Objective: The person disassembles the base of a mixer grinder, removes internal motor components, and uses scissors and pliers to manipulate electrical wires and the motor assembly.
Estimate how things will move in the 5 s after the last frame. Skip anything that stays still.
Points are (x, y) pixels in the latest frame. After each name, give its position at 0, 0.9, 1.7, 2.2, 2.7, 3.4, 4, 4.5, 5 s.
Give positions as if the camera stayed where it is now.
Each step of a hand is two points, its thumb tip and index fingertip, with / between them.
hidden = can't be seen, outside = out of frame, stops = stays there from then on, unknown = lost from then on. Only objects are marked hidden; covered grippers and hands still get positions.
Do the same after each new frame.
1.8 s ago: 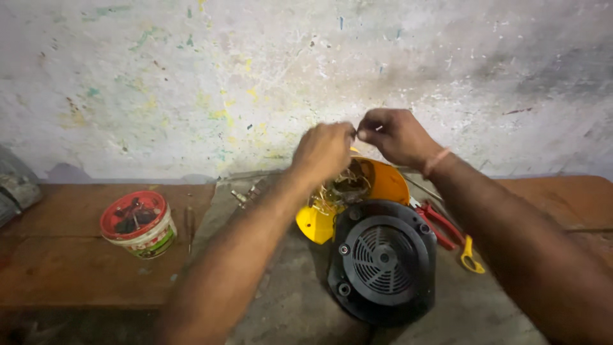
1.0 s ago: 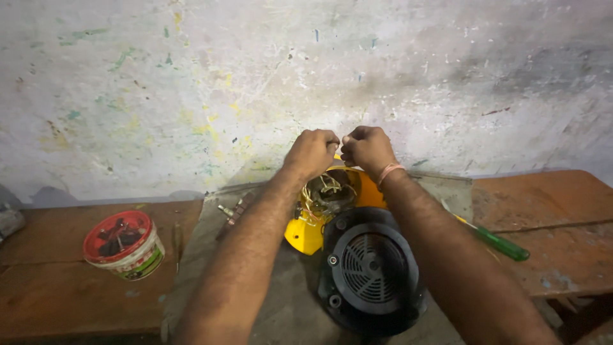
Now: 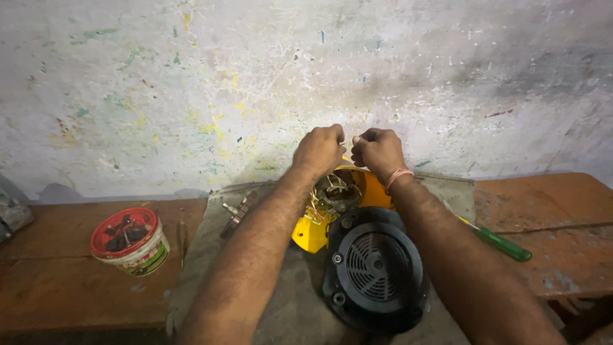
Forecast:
right hand: (355, 137)/(355, 144) (361, 135)/(360, 141) (357, 138)/(372, 113) (352, 141)/(357, 134) (355, 139)/(361, 135) (361, 139)/(368, 137) stops

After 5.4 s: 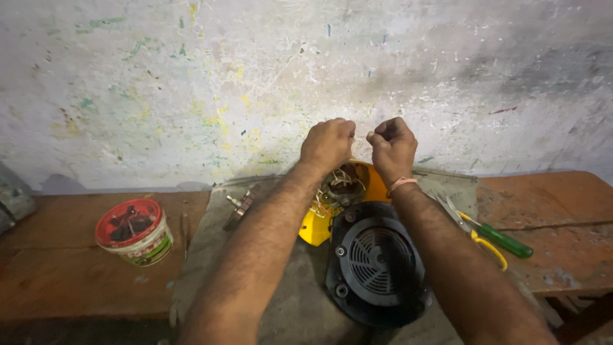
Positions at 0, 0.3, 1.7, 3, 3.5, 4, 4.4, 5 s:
short thin wire: (360, 137) (350, 125) (320, 231) (308, 238) (308, 238) (316, 222) (314, 221) (311, 203)
left hand: (350, 139)/(349, 136) (348, 122)/(341, 122) (314, 228)/(314, 229) (307, 239)/(306, 240) (306, 239)/(306, 240) (312, 223)/(318, 217) (309, 228)/(309, 219) (306, 204)/(302, 206)
right hand: (371, 133)/(378, 132) (378, 123)/(384, 122) (329, 235)/(329, 229) (324, 191)/(318, 187) (322, 193)/(316, 188) (316, 231)/(320, 226) (317, 223)/(316, 218) (320, 205)/(327, 204)

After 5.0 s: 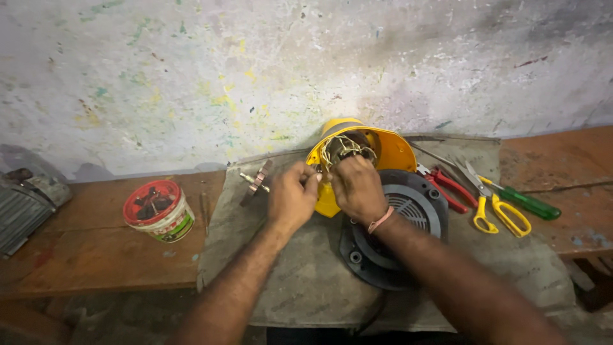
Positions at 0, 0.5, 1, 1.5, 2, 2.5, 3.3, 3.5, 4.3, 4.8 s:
right hand: (332, 176)/(338, 175) (454, 156)/(450, 160) (454, 174)/(438, 173) (451, 174)/(436, 175) (450, 175)/(435, 176) (449, 174)/(436, 177) (451, 174)/(438, 174) (450, 173)/(437, 174) (449, 174)/(437, 175) (458, 171)/(446, 173)

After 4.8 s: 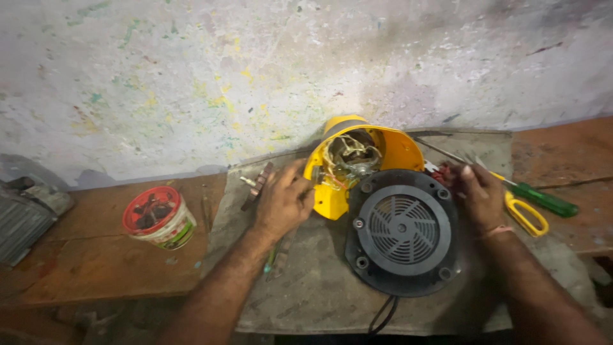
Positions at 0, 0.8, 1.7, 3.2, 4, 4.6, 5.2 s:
yellow-handled scissors: (508, 196) (511, 207) (381, 232) (352, 205) (335, 217) (338, 194) (341, 200)
left hand: (311, 193)/(308, 183) (284, 188)/(285, 187) (285, 188)/(287, 191) (309, 182)/(299, 194) stops
right hand: (463, 170)/(450, 172) (501, 188)/(499, 170) (378, 252)/(371, 203) (348, 199)/(342, 184) (333, 219)/(324, 194) (330, 200)/(319, 182) (336, 193)/(328, 170)

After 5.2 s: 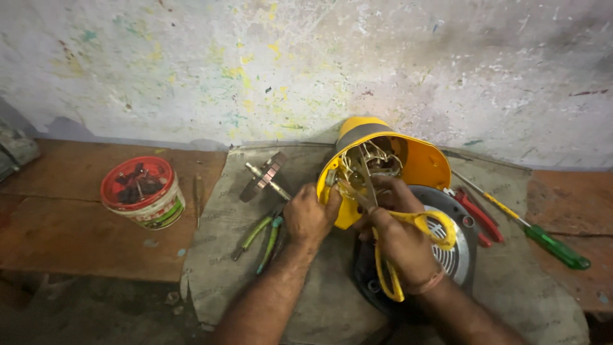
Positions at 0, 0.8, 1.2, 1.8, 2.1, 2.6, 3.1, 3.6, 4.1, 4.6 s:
yellow-handled scissors: (388, 222) (394, 239) (388, 236) (385, 239) (393, 230) (525, 242) (521, 241) (538, 245) stops
yellow mixer grinder housing: (379, 168) (381, 169) (381, 169) (382, 169) (381, 170) (379, 172) (387, 173) (393, 173) stops
left hand: (337, 188)/(318, 194) (337, 189)/(321, 194) (338, 190)/(320, 193) (338, 190)/(321, 194) (337, 189)/(319, 194) (309, 193)/(310, 193) (326, 196)/(329, 176) (339, 196)/(342, 184) (339, 192)/(335, 182) (335, 196)/(336, 182)
right hand: (376, 211)/(369, 182) (384, 226)/(385, 198) (378, 223)/(378, 195) (375, 225)/(375, 195) (388, 212)/(382, 190) (515, 220)/(544, 199) (487, 245)/(507, 231) (489, 232)/(490, 228) (484, 237)/(486, 225) (483, 238)/(484, 225)

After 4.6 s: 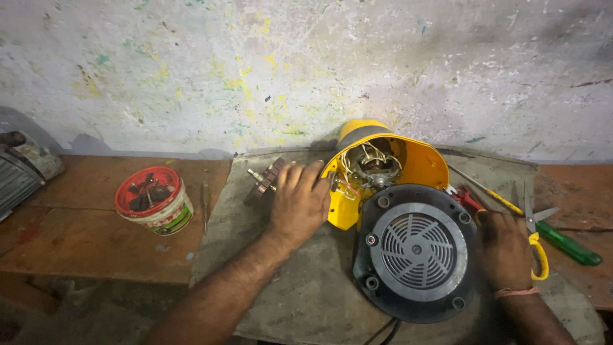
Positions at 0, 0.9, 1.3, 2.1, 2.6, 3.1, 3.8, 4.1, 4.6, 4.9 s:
left hand: (326, 193)/(326, 180) (328, 201)/(327, 184) (328, 188)/(326, 176) (321, 192)/(319, 181) (321, 193)/(318, 182) (325, 196)/(321, 185) (325, 199)/(324, 188) (330, 203)/(327, 184) (336, 204)/(330, 199) (331, 202)/(330, 193)
right hand: (480, 228)/(481, 216) (480, 230)/(481, 216) (494, 223)/(498, 214) (342, 181)/(339, 177) (337, 178)/(336, 179) (333, 184)/(337, 183) (337, 185)/(337, 181) (328, 178)/(333, 176) (352, 199)/(344, 185) (342, 207)/(339, 198)

